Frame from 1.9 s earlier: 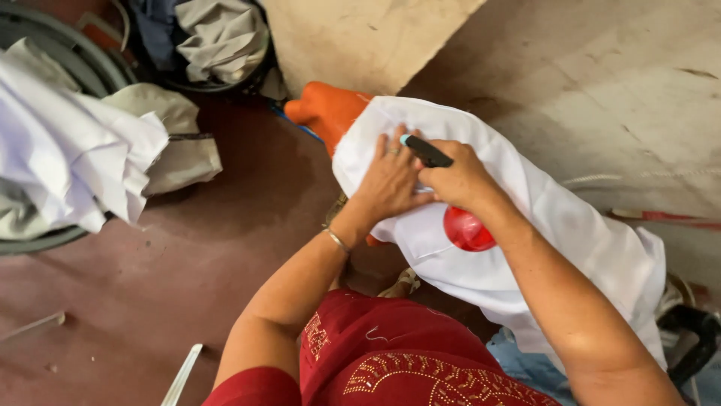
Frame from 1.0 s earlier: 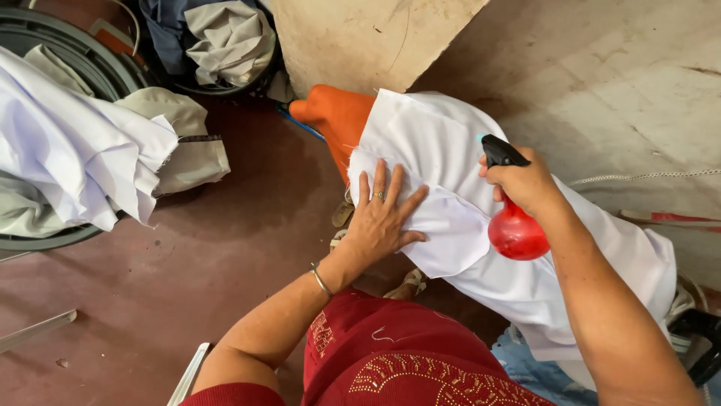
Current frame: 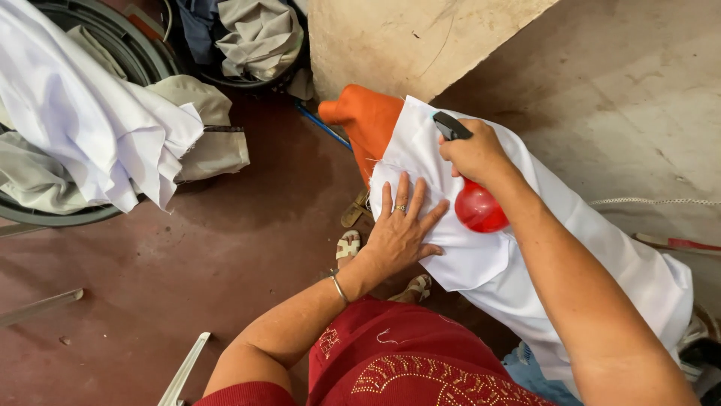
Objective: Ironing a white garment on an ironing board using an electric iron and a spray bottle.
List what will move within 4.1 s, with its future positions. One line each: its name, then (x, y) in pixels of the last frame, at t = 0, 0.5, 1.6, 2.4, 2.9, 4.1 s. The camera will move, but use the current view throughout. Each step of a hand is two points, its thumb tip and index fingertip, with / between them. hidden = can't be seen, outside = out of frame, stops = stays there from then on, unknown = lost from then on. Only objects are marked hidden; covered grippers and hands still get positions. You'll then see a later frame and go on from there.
white garment: (530, 242) (554, 252) (531, 246) (547, 267) (563, 276) (502, 236)
red spray bottle: (475, 189) (529, 239) (492, 343) outside outside outside
left hand: (444, 253)/(446, 203) (449, 206)/(448, 160) (422, 191)/(427, 148) (531, 294)/(549, 269) (531, 312)/(536, 269) (522, 403)/(549, 394)
right hand: (443, 155)/(442, 152) (510, 196)/(512, 181) (470, 315)/(470, 298) (524, 386)/(523, 380) outside (626, 370)/(623, 370)

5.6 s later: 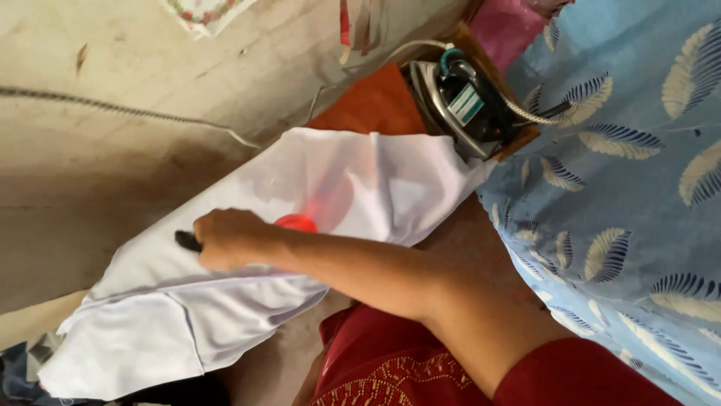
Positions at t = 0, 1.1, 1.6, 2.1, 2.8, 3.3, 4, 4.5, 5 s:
white garment: (270, 254) (280, 234) (265, 239) (233, 267) (247, 266) (249, 254) stops
red spray bottle: (276, 229) (476, 189) (478, 178) stops
black and teal electric iron: (458, 104) (458, 104) (458, 104) (469, 108) (407, 112) (396, 118) (385, 133) (345, 166) (344, 163)
left hand: (345, 405)/(339, 391) (262, 197)/(219, 187) (272, 260)/(226, 270) (276, 260)/(260, 243) (353, 196)/(336, 175) (368, 175)/(353, 161) (370, 186)/(344, 176) (336, 210)/(306, 202) (336, 214)/(307, 201)
right hand: (213, 255)/(209, 253) (465, 188)/(474, 164) (511, 138)/(507, 122) (463, 63)/(470, 88) (415, 81)/(447, 87) (401, 107)/(433, 92) (388, 134)/(413, 102) (345, 168)/(374, 139) (351, 165)/(374, 138)

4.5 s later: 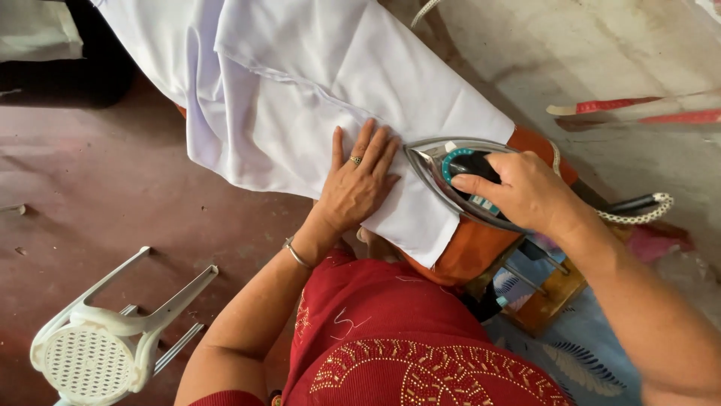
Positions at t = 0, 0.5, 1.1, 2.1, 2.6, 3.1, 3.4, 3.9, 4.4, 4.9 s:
white garment: (310, 101) (310, 101) (310, 101) (310, 101) (310, 101) (310, 101) (310, 101) (312, 92) (316, 113) (340, 120)
black and teal electric iron: (469, 180) (471, 178) (447, 169) (418, 155) (442, 167) (449, 167) (400, 147) (482, 195) (584, 265) (507, 234)
left hand: (398, 174)/(396, 138) (394, 177)/(398, 138) (352, 145)/(348, 105) (338, 145)/(339, 112) (339, 137)/(335, 100) (317, 124)/(312, 84) (316, 125)/(312, 85) (365, 148)/(378, 114) (412, 201)/(414, 159) (402, 181)/(426, 155)
right hand: (459, 176)/(502, 196) (463, 180)/(501, 194) (431, 163)/(478, 183) (403, 147)/(450, 166) (430, 163)/(471, 180) (435, 158)/(475, 178) (378, 133)/(428, 152) (463, 178)/(501, 203) (581, 250)/(616, 290) (500, 215)/(525, 253)

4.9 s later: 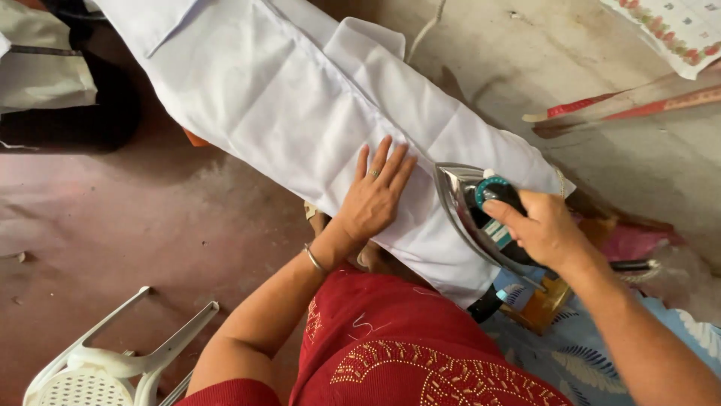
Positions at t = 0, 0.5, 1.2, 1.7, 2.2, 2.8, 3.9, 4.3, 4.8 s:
black and teal electric iron: (493, 220) (474, 216) (465, 208) (456, 202) (451, 195) (401, 174) (459, 214) (471, 216) (420, 170)
left hand: (393, 182)/(413, 157) (391, 165)/(404, 153) (380, 174)/(387, 140) (375, 164)/(367, 114) (275, 67)/(227, 33) (291, 85)/(275, 51) (365, 163)/(372, 140) (365, 161)/(371, 129) (360, 148)/(367, 119)
right hand: (484, 201)/(511, 235) (465, 200)/(493, 228) (445, 190)/(480, 216) (435, 178)/(468, 209) (468, 192)/(443, 175) (387, 148)/(417, 173) (440, 193)/(475, 222) (453, 194)/(481, 223) (394, 137)/(424, 166)

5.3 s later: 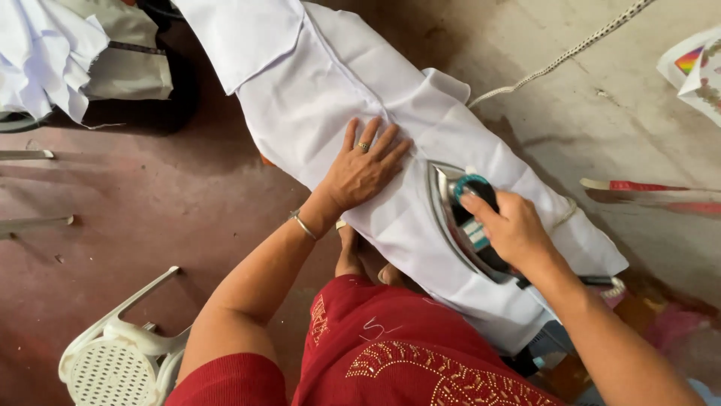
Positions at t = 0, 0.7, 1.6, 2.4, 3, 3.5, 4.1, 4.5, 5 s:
white garment: (406, 158) (406, 158) (406, 158) (406, 158) (406, 158) (406, 158) (392, 169) (407, 186) (409, 184)
black and teal electric iron: (473, 220) (459, 205) (424, 169) (436, 180) (440, 195) (455, 193) (458, 207) (519, 281) (509, 261)
left hand: (400, 165)/(409, 139) (398, 167)/(393, 127) (345, 91)/(323, 58) (350, 84)/(351, 92) (344, 88)/(341, 88) (420, 173)/(443, 158) (430, 172)/(441, 168) (505, 248)/(509, 242) (427, 160)/(439, 155)
right hand: (462, 198)/(480, 226) (449, 180)/(467, 212) (410, 129)/(433, 168) (425, 151)/(459, 181) (428, 165)/(458, 195) (594, 322)/(586, 328) (548, 314)/(547, 309) (601, 368)/(601, 382) (511, 271)/(523, 244)

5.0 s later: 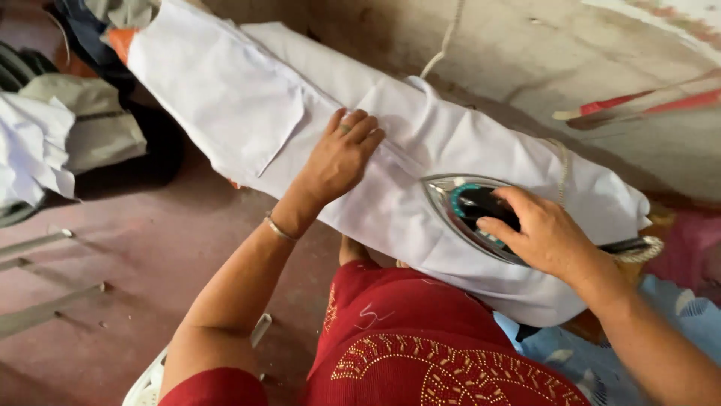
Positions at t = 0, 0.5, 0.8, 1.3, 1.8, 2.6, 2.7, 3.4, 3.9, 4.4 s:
white garment: (383, 169) (383, 172) (383, 172) (383, 172) (383, 172) (383, 172) (383, 172) (353, 158) (326, 150) (326, 150)
black and teal electric iron: (482, 214) (476, 214) (456, 205) (460, 207) (413, 179) (397, 166) (379, 156) (391, 168) (350, 145) (364, 153)
left hand: (369, 140)/(380, 132) (375, 180)/(381, 153) (378, 187)/(388, 157) (377, 186)/(386, 154) (372, 179)/(364, 139) (305, 108)/(308, 101) (307, 114)/(309, 97) (288, 143)/(297, 118) (294, 143)/(296, 114) (288, 143)/(304, 121)
right hand: (485, 223)/(494, 194) (481, 223)/(480, 182) (456, 220)/(440, 173) (472, 225)/(463, 177) (412, 182)/(414, 135) (398, 172)/(403, 127) (379, 161)/(383, 113) (393, 183)/(393, 133) (352, 157)/(350, 107) (370, 163)/(367, 115)

